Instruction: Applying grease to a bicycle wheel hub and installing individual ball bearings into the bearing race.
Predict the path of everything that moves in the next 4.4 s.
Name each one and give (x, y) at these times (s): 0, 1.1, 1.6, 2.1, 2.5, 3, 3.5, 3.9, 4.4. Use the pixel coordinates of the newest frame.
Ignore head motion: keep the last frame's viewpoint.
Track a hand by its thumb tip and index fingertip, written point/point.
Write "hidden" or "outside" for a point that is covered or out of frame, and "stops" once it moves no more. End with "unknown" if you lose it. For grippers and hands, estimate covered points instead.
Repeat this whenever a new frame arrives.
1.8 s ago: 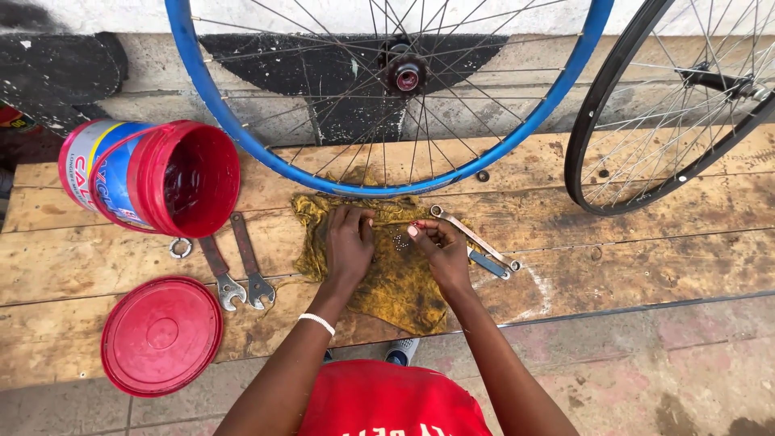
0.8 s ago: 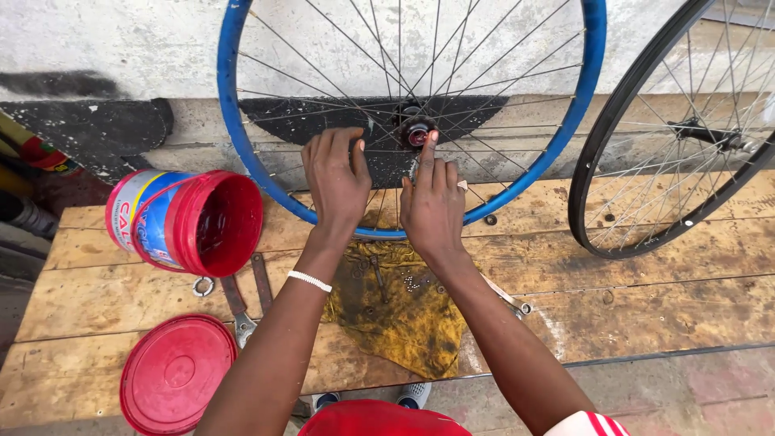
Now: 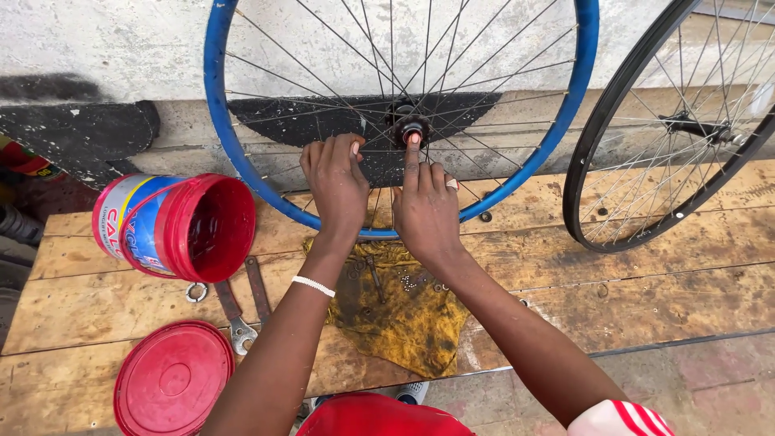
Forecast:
left hand: (352, 150)/(362, 146) (306, 152)/(313, 143) (192, 233)/(157, 206) (196, 232)/(158, 202) (195, 232)/(158, 204) (193, 234)/(155, 207) (190, 225)/(166, 211) (390, 272)/(389, 260) (400, 295)/(398, 265)
right hand: (396, 190)/(415, 141) (348, 222)/(360, 178) (239, 291)/(227, 247) (235, 309)/(215, 276) (235, 277)/(223, 263) (241, 280)/(216, 273) (315, 290)/(308, 275) (425, 287)/(418, 276) (429, 301)/(414, 288)

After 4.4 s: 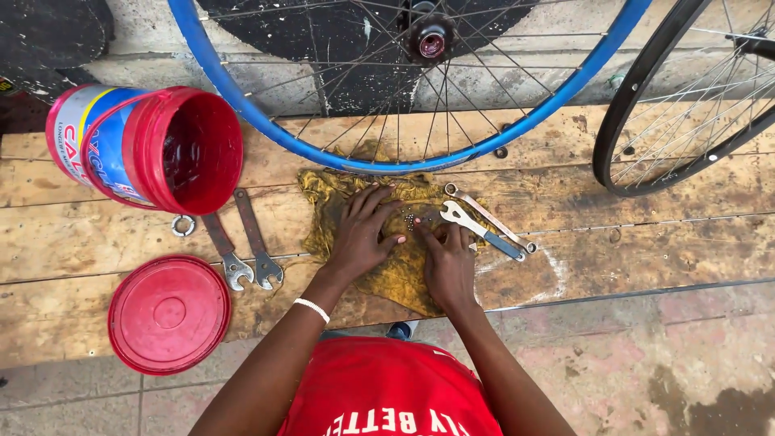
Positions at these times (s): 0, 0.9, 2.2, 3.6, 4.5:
small steel ball bearing: hidden (425, 211) (429, 208) (441, 155) (463, 113)
left hand: (404, 237)/(402, 205) (409, 236)/(404, 206) (416, 230)/(409, 204) (380, 131)/(384, 117) (420, 70)/(380, 60)
right hand: (434, 244)/(419, 230) (418, 219)/(426, 207) (421, 219)/(426, 207) (460, 155)/(439, 150) (472, 123)/(462, 109)

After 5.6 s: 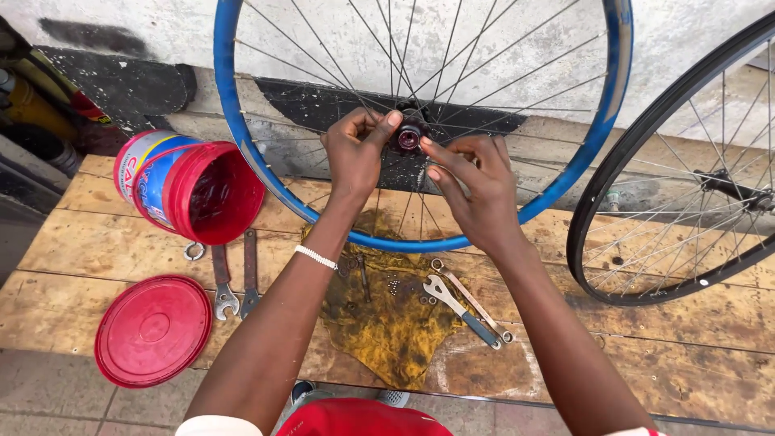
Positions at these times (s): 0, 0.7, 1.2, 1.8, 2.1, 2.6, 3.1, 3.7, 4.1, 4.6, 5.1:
small steel ball bearing: (421, 140) (404, 144) (405, 145) (407, 150) hidden hidden hidden hidden hidden hidden hidden
left hand: (396, 111)/(391, 129) (396, 120)/(391, 132) (395, 120)/(391, 133) (396, 121)/(390, 134) (396, 122)/(390, 134) (397, 122)/(391, 135) (398, 121)/(392, 134) (398, 122)/(392, 135) (397, 124)/(391, 136) (289, 178)/(286, 176) (191, 242)/(148, 234)
right hand: (433, 165)/(425, 138) (416, 174)/(404, 148) (412, 178)/(403, 148) (410, 175)/(407, 154) (403, 176)/(402, 148) (405, 178)/(395, 160) (404, 178)/(402, 149) (403, 175)/(405, 145) (398, 186)/(394, 163) (336, 214)/(331, 199) (230, 236)/(226, 236)

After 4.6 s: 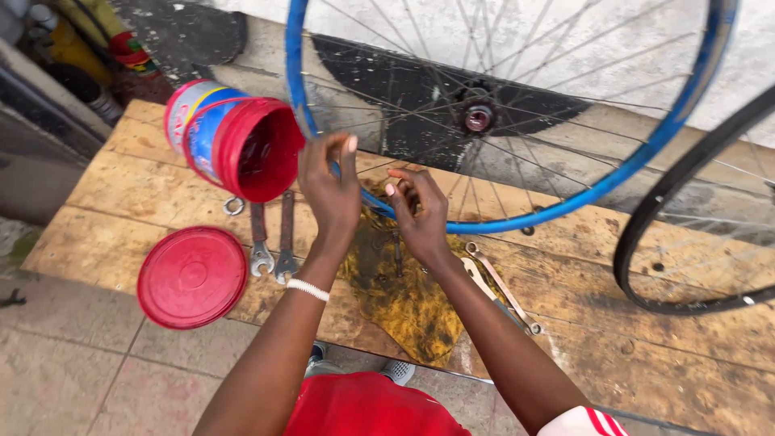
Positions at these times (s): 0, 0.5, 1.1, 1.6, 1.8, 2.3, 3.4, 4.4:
small steel ball bearing: hidden hidden hidden hidden hidden hidden (468, 225) (535, 167)
left hand: (353, 140)/(349, 138) (240, 196)/(202, 183) (236, 190)/(206, 178) (252, 194)/(203, 171) (290, 213)/(267, 199) (425, 281)/(423, 241) (429, 187)/(409, 158) (445, 140)/(458, 66)
right hand: (393, 183)/(390, 167) (275, 194)/(270, 194) (258, 182)/(256, 177) (284, 178)/(266, 175) (348, 208)/(333, 205) (449, 260)/(440, 253) (468, 236)/(468, 225) (520, 169)/(538, 164)

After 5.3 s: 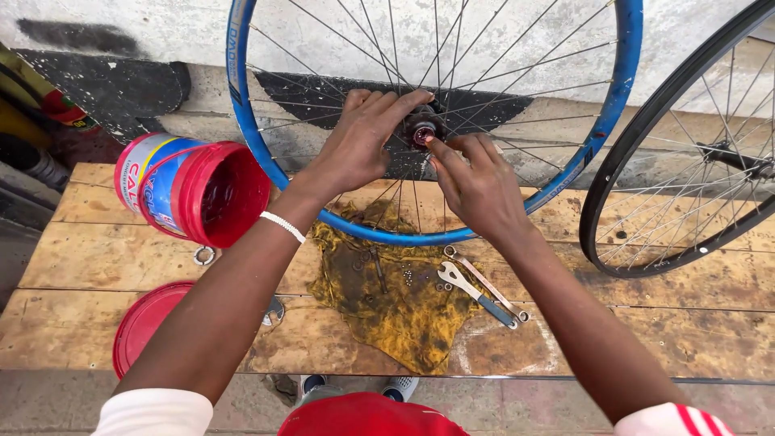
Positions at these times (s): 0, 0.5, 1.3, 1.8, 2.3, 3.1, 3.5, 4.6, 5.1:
left hand: (378, 152)/(429, 94) (377, 152)/(429, 94) (382, 149)/(430, 93) (377, 147)/(430, 93) (416, 165)/(372, 132) (411, 143)/(409, 127) (393, 120)/(413, 109) (403, 261)/(405, 256) (401, 276)/(402, 264)
right hand: (438, 159)/(429, 144) (444, 156)/(426, 142) (446, 149)/(428, 132) (443, 159)/(424, 143) (446, 169)/(472, 146) (433, 181)/(458, 167) (412, 194)/(428, 181) (424, 273)/(417, 266) (426, 277)/(416, 272)

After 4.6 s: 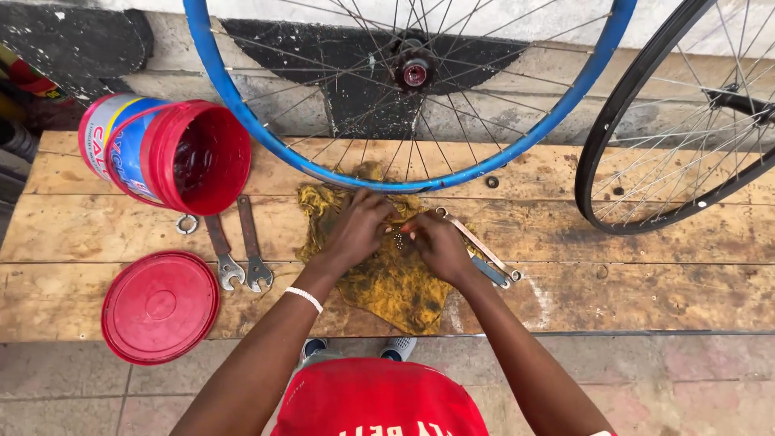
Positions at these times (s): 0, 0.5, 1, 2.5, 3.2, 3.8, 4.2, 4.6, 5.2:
small steel ball bearing: hidden hidden (410, 221) (414, 70) (411, 79) (411, 82) hidden hidden hidden
left hand: (390, 227)/(393, 221) (389, 242)/(390, 230) (388, 237)/(390, 227) (370, 92)/(363, 74) (374, 92)/(367, 75) (375, 94)/(369, 79) (372, 101)/(371, 79) (371, 203)/(376, 199) (181, 183)/(120, 146)
right hand: (413, 239)/(406, 231) (415, 242)/(405, 238) (411, 227)/(412, 222) (440, 102)/(415, 78) (433, 108)/(412, 91) (417, 114)/(410, 85) (413, 131)/(406, 111) (402, 210)/(395, 199) (262, 197)/(243, 173)

